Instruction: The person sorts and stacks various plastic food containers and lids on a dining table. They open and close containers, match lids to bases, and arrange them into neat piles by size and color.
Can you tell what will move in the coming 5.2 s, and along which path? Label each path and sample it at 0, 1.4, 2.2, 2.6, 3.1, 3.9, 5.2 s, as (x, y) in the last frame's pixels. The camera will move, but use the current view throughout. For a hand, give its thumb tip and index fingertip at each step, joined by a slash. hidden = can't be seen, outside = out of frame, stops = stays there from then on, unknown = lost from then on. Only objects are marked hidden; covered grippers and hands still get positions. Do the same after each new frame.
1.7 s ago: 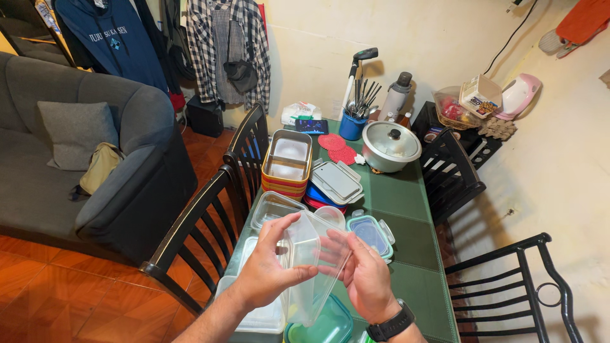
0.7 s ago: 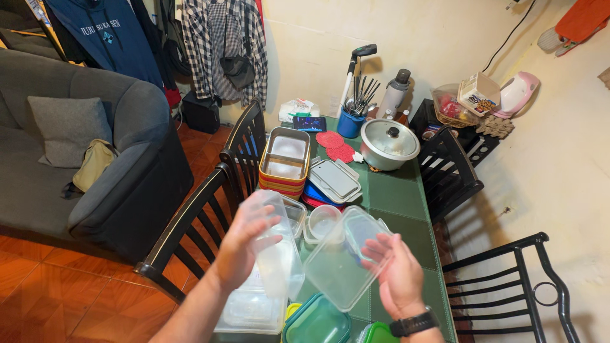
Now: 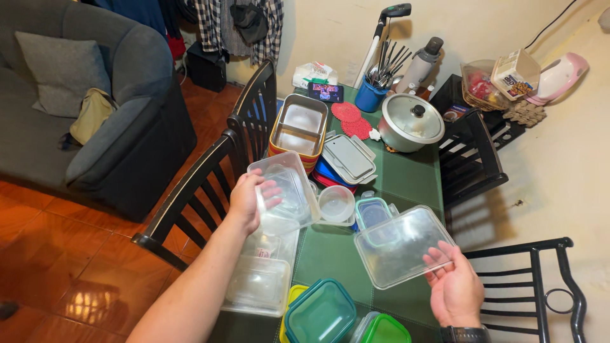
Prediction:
clear rectangular plastic lid: (404, 246) (349, 158) stops
clear rectangular plastic container: (254, 286) (254, 286) (254, 286) (246, 273) (324, 237) (329, 240) (290, 237)
clear rectangular plastic lid: (254, 283) (254, 283) (254, 283) (246, 269) (325, 231) (337, 233) (301, 227)
left hand: (258, 175)/(261, 173) (271, 183)/(270, 181) (240, 226)/(232, 214) (218, 250)/(220, 248) (305, 229)/(297, 213) (327, 258)/(328, 234) (308, 253)/(276, 214)
right hand: (456, 250)/(440, 245) (383, 193)/(382, 192) (337, 229)/(336, 223) (327, 246)/(326, 235) (306, 274)/(312, 243) (334, 254)/(340, 235) (322, 279)/(320, 261)

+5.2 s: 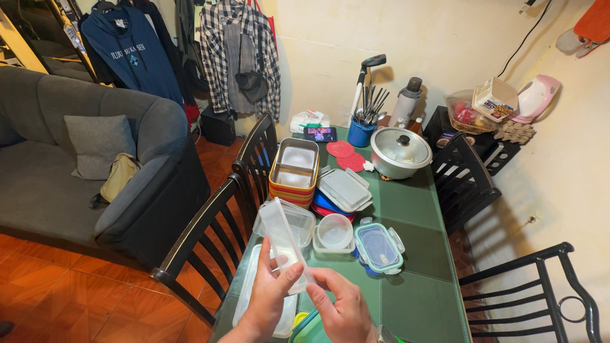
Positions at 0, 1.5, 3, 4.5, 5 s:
clear rectangular plastic container: (278, 250) (286, 240) (284, 208) (271, 227) (271, 227)
clear rectangular plastic lid: (289, 242) (337, 235) (344, 194) stops
teal snap-lock lid: (311, 331) (311, 331) hidden (328, 314) (324, 282)
clear glass food container: (326, 338) (326, 338) hidden (326, 320) (322, 287)
left hand: (297, 265)/(270, 236) (276, 245)/(283, 249) (266, 234)/(258, 234) (321, 306)/(310, 301) (311, 269)/(304, 260)
right hand: (311, 288)/(309, 273) (372, 261)/(363, 255) (366, 211)/(373, 203) (344, 285)/(345, 283) (354, 271)/(347, 282)

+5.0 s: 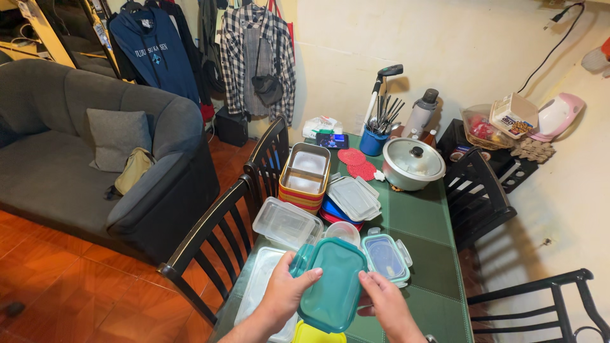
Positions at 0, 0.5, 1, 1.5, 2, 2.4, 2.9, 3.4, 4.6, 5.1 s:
teal snap-lock lid: (332, 284) (331, 285) (337, 262) (326, 268) (316, 219) (321, 221) (324, 223) (349, 251) (418, 260) (385, 254)
clear glass food container: (330, 289) (330, 289) (336, 267) (305, 270) (308, 240) (315, 238) (316, 238) (313, 256) (281, 229) (310, 227)
left hand: (320, 270)/(312, 261) (313, 271)/(308, 263) (294, 243)/(307, 245) (305, 266)/(320, 235) (330, 263)/(281, 217) (334, 261)/(290, 212) (332, 261)/(288, 211) (327, 290)/(285, 228) (259, 235)/(265, 239) (296, 242)/(287, 234)
right hand: (363, 275)/(354, 285) (358, 267)/(349, 277) (369, 246)/(357, 247) (344, 244)/(349, 223) (311, 243)/(315, 203) (321, 236)/(322, 202) (331, 226)/(331, 199) (359, 232)/(357, 230) (446, 274)/(445, 271) (399, 275)/(400, 274)

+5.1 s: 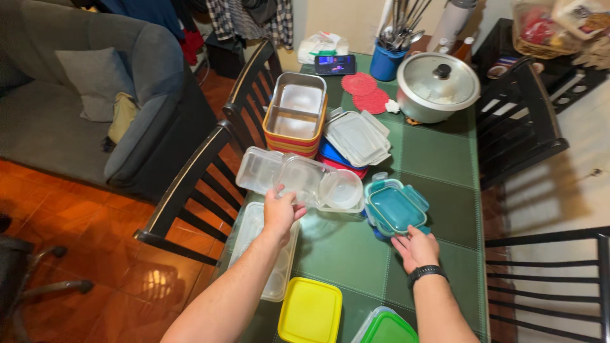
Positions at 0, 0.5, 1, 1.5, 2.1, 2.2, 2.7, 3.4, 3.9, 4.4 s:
clear glass food container: (304, 181) (282, 182) (286, 182) (284, 181) (281, 189) stops
yellow square lid: (311, 311) (311, 311) (311, 311) (311, 311) (311, 311) (311, 311) (328, 319) (311, 233) (305, 264) (309, 264)
translucent square plastic container: hidden hidden hidden hidden hidden hidden hidden (308, 228) (289, 240) (306, 243)
left hand: (291, 195)/(283, 185) (265, 191)/(259, 177) (273, 186)/(265, 170) (270, 189)/(252, 178) (328, 269)/(327, 253) (337, 286)/(338, 273) (338, 286)/(342, 279) (280, 200)/(283, 207) (267, 206)/(310, 223) (311, 258)/(294, 201)
right hand: (409, 227)/(411, 224) (421, 233)/(437, 227) (416, 236)/(422, 227) (396, 233)/(400, 224) (366, 250)/(368, 243) (366, 253)/(368, 245) (369, 260)/(372, 251) (342, 215)/(340, 203) (338, 215)/(329, 199) (350, 220)/(333, 218)

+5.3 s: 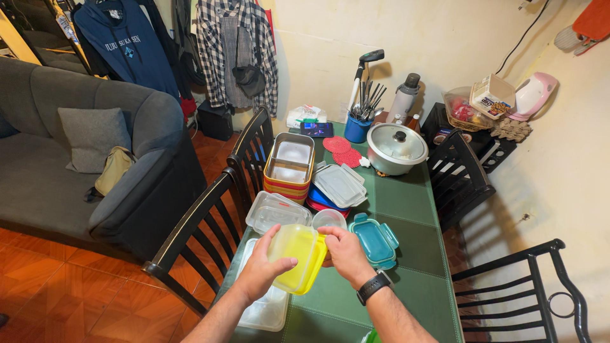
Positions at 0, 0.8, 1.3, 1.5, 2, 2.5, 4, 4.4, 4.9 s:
yellow square lid: (303, 260) (319, 265) (370, 241) (363, 234) (369, 239) stops
translucent square plastic container: (292, 254) (270, 242) (258, 241) (264, 241) (318, 230) (322, 223) (329, 221) (327, 220) (326, 229)
left hand: (293, 262)/(278, 226) (259, 241)/(265, 225) (238, 239)/(256, 237) (250, 240)/(262, 232) (273, 232)/(285, 235) (250, 242)/(260, 243) (321, 246)/(315, 226) (319, 246)/(315, 233) outside/(357, 338)
right hand: (328, 236)/(317, 232) (349, 243)/(341, 242) (394, 251)/(397, 245) (378, 240)/(386, 231) (337, 225)/(339, 223) (339, 220)/(342, 208) (342, 239)/(349, 230) (350, 272)/(355, 263) (387, 324)/(394, 331)

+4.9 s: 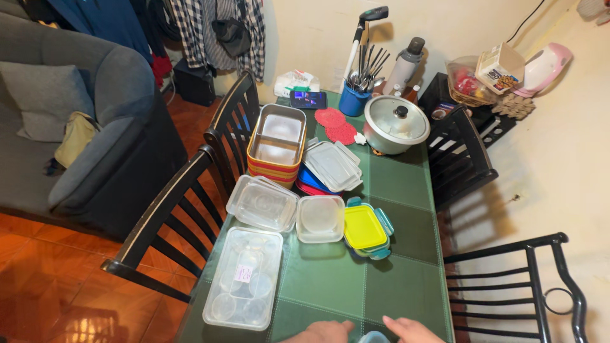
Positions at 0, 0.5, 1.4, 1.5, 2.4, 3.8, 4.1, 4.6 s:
green snap-lock lid with sticker: (369, 336) (368, 341) (312, 265) (312, 261) (296, 283) (313, 262) (357, 229) (340, 157)
small translucent rectangular container: hidden outside (310, 268) (311, 264) (291, 283) (278, 260) (254, 231) (231, 215)
left hand: outside/(349, 328) outside/(349, 332) (297, 234)/(291, 233) (297, 231)/(291, 231) (291, 256)/(289, 244) (265, 244)/(278, 238) (219, 220)/(253, 218) (200, 204)/(231, 201)
right hand: (380, 312)/(386, 317) (367, 314)/(362, 311) (323, 258)/(318, 242) (324, 255)/(319, 239) (311, 265)/(308, 258) (336, 263)/(326, 242) (372, 222)/(371, 216) (339, 168)/(340, 158)

